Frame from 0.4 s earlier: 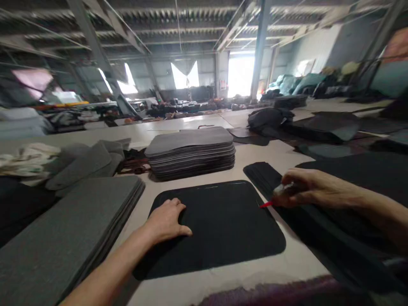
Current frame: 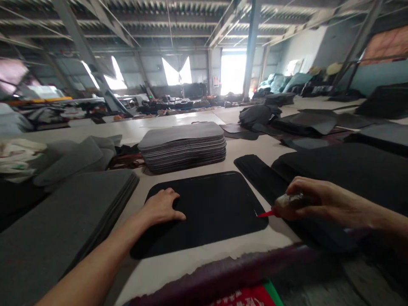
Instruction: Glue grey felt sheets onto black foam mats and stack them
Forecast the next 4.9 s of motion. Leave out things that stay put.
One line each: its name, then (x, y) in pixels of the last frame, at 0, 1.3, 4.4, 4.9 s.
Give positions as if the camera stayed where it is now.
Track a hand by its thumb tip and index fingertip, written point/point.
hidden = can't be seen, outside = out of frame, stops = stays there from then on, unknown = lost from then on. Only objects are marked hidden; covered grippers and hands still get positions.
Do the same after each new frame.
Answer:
glue bottle with red nozzle: (287, 206) (179, 222) (236, 145) (236, 145)
black fabric strip: (277, 191) (277, 191) (275, 184) (281, 180)
left hand: (185, 217)/(179, 196) (175, 199)/(177, 195) unknown
right hand: (294, 211)/(288, 199) (182, 228)/(176, 219) (267, 164)/(266, 166) (274, 159)/(274, 161)

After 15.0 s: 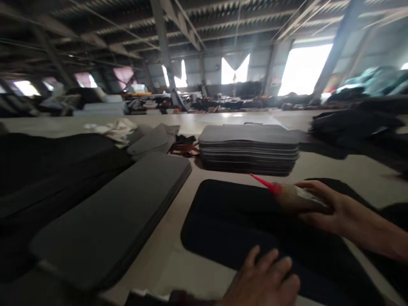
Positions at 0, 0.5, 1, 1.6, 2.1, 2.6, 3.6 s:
glue bottle with red nozzle: (295, 198) (260, 229) (223, 238) (211, 236) (209, 233) (209, 234) hidden
black fabric strip: (261, 248) (254, 265) stops
left hand: (297, 302)/(296, 286) (189, 251)/(196, 243) (190, 254)/(190, 229) (188, 250)/(189, 233) (188, 250)/(188, 233) (188, 249)/(189, 232) (185, 247)/(186, 230)
right hand: (300, 210)/(292, 189) (261, 235)/(259, 216) (228, 243)/(220, 234) (221, 239)/(210, 234) (217, 234)/(209, 230) (219, 234)/(215, 232) unknown

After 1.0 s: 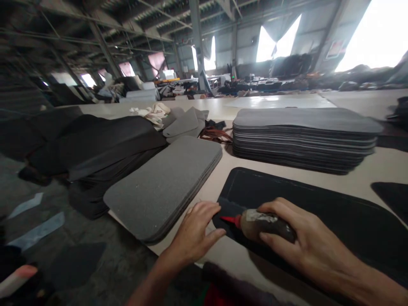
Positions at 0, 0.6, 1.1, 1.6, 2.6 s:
glue bottle with red nozzle: (261, 225) (249, 221) (248, 217) (250, 218) hidden
left hand: (223, 231)/(222, 209) (220, 227)/(221, 212) (219, 227)/(221, 212) (220, 226)/(221, 211) (217, 223)/(217, 209)
right hand: (268, 231)/(258, 221) (261, 225)/(248, 218) (258, 220)/(248, 214) (261, 221)/(256, 217) unknown

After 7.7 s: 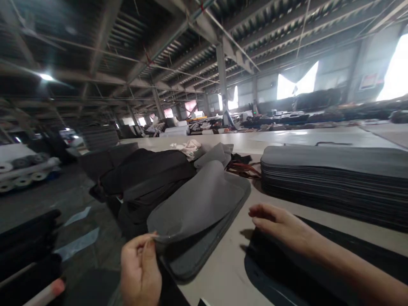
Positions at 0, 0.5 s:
right hand: (254, 220)/(248, 216) (240, 196)/(240, 188)

